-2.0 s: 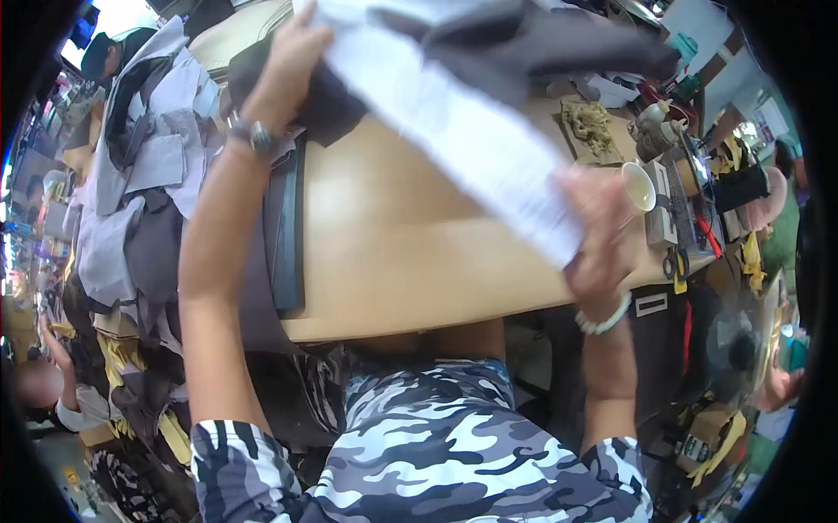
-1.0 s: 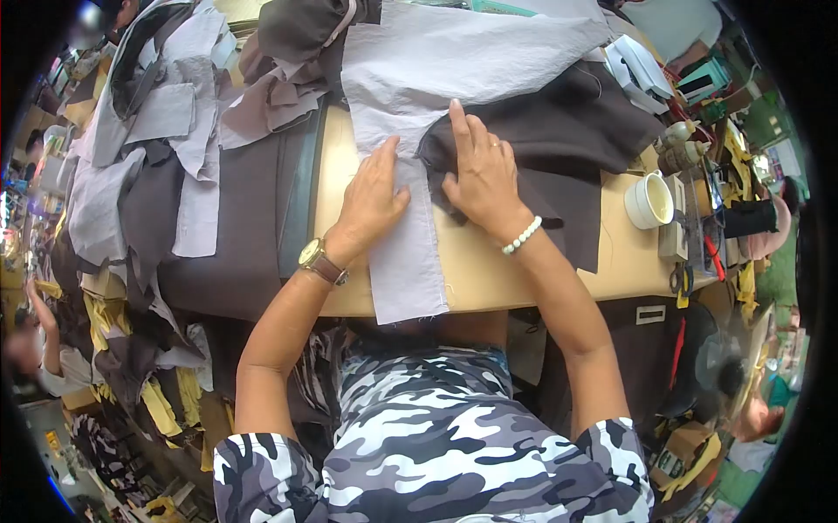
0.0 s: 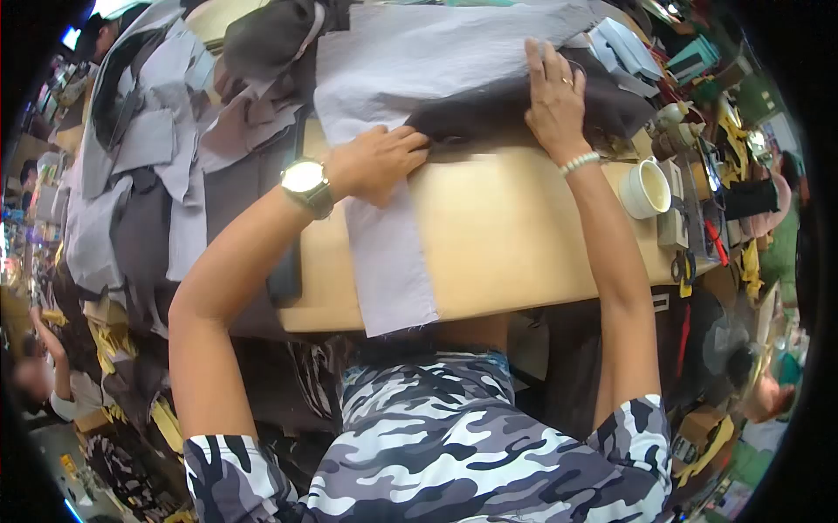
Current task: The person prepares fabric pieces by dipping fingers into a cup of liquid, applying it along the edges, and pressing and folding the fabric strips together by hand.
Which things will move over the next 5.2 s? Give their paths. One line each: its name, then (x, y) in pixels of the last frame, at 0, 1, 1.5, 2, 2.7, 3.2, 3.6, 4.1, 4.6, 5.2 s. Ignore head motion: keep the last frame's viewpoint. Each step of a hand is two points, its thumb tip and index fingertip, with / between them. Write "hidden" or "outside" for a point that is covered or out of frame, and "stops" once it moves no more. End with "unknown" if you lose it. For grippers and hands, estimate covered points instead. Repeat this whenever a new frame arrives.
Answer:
light grey and dark brown sewn fabric piece: (452, 94) (473, 95) (462, 90) (451, 91) (444, 99) stops
left hand: (382, 188)/(421, 154) (429, 154)/(438, 123) (435, 115)/(445, 119) (400, 147)/(440, 122) (402, 146)/(434, 124) stops
right hand: (539, 98)/(528, 41) (667, 216)/(659, 198) (633, 200)/(619, 187) (427, 164)/(399, 153) (416, 171)/(398, 157) (412, 168)/(395, 158) (418, 167)/(400, 159) (419, 184)/(401, 172) (417, 179)/(399, 168) (449, 209)/(431, 209)

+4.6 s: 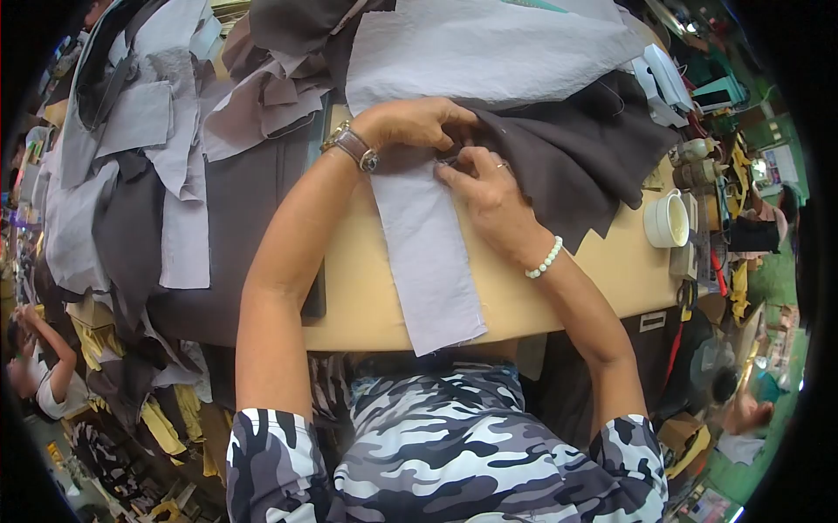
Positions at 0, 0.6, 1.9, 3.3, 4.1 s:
left hand: (446, 150)/(476, 141) (452, 150)/(481, 137) (412, 256)/(396, 219) (409, 243)/(399, 203) (408, 244)/(400, 203)
right hand: (464, 192)/(446, 178) (499, 232)/(482, 230) (658, 250)/(644, 230) (470, 205)/(442, 196) (490, 302)/(463, 296)

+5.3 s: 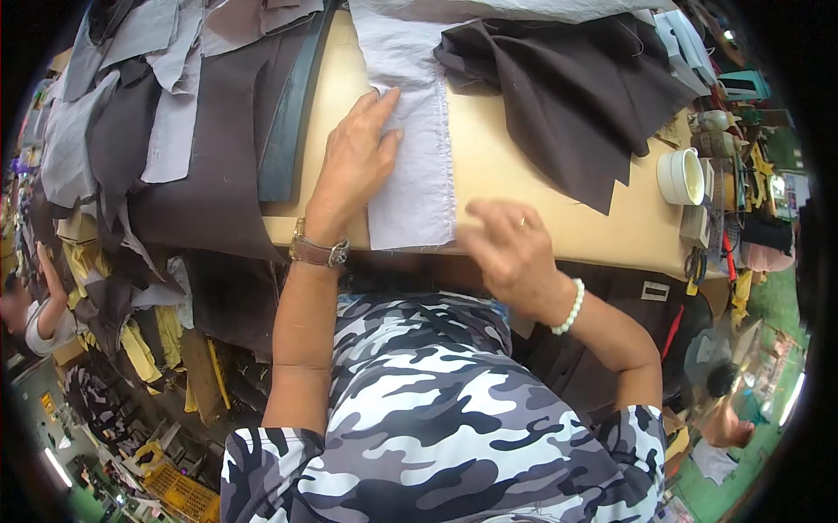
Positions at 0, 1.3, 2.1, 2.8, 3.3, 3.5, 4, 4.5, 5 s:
light grey and dark brown sewn fabric piece: (484, 37) (484, 37) outside outside outside outside outside outside outside
right hand: (476, 253)/(463, 222) (451, 275)/(458, 250) (670, 179)/(701, 181) (652, 125)/(698, 122) (620, 79)/(665, 70) (606, 30)/outside (600, 21)/outside (608, 44)/(641, 23) (677, 232)/(716, 207)

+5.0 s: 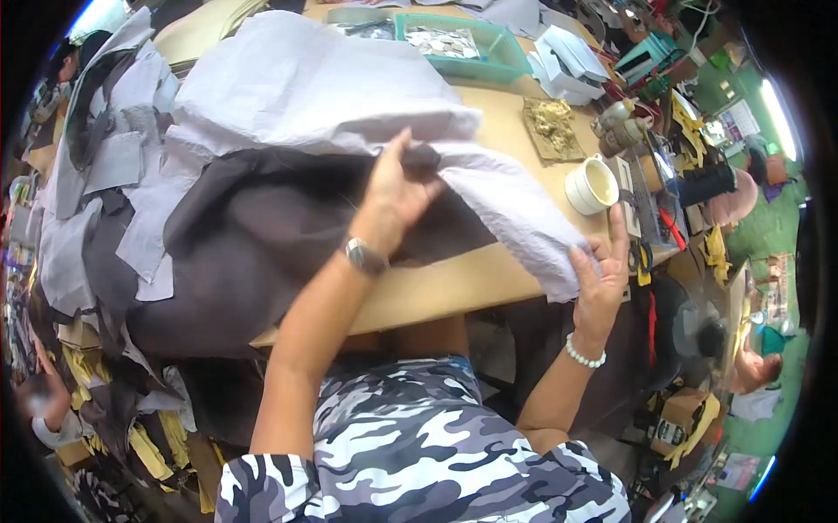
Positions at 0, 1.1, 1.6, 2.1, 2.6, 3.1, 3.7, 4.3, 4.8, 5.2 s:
light grey and dark brown sewn fabric piece: (334, 150) (355, 172) (349, 97) (350, 119) (361, 107) (358, 109) (361, 108) (359, 106) (358, 105) (367, 104)
left hand: (409, 130)/(436, 139) (428, 198)/(405, 194) (419, 103)/(395, 105) (449, 258)/(454, 226) (432, 158)/(445, 145) (443, 159)/(437, 151) (433, 150)/(416, 129) (422, 140)/(412, 132) (417, 129)/(428, 122) (425, 146)/(415, 149)
right hand: (570, 245)/(609, 203) (525, 309)/(559, 259) (490, 251)/(532, 202) (498, 255)/(536, 208) (476, 258)/(511, 206) (455, 235)/(496, 174) (466, 231)/(508, 177) (467, 232)/(511, 179) (468, 232)/(514, 180) (475, 232)/(513, 185)

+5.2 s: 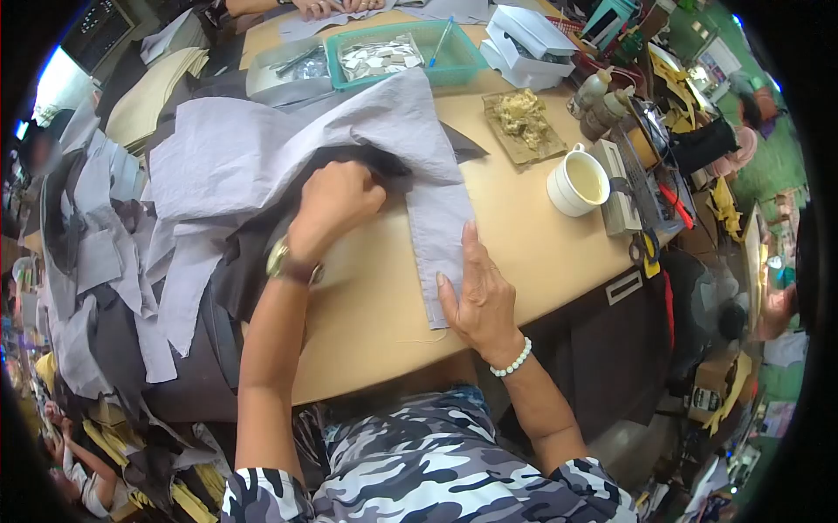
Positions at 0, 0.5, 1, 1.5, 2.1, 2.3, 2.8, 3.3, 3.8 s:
left hand: (374, 190)/(365, 193) (408, 171)/(421, 157) (396, 179)/(404, 160) (380, 187)/(393, 166) (391, 193)/(392, 184) (385, 177)/(388, 169) (387, 180)/(399, 165) (394, 185)/(399, 163) (395, 184)/(398, 163)
right hand: (444, 277)/(475, 219) (461, 273)/(485, 218) (474, 267)/(479, 214) (476, 268)/(481, 212) (471, 270)/(479, 213) (468, 275)/(477, 215) (588, 213)/(586, 175) (610, 207)/(600, 188) (611, 198)/(602, 183)

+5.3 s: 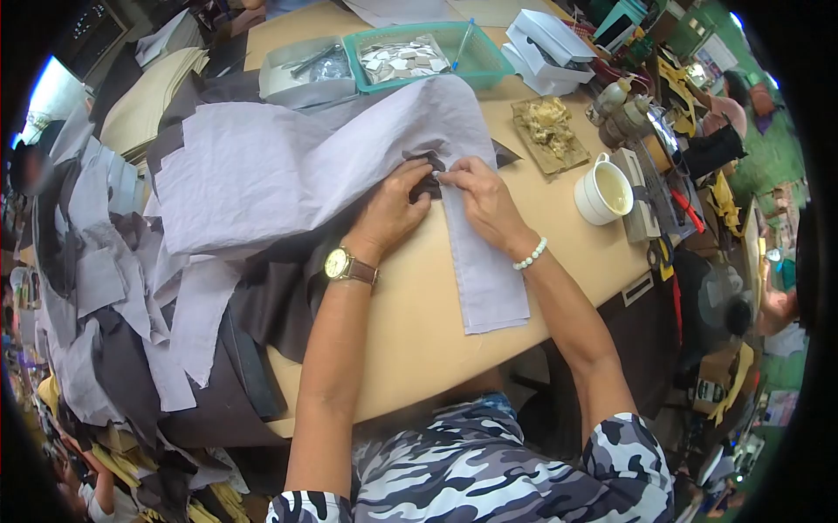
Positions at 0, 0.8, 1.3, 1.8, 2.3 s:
right hand: (466, 187)/(444, 180) (467, 198)/(448, 191) (469, 210)/(449, 199) (521, 233)/(501, 227) (635, 212)/(622, 193)

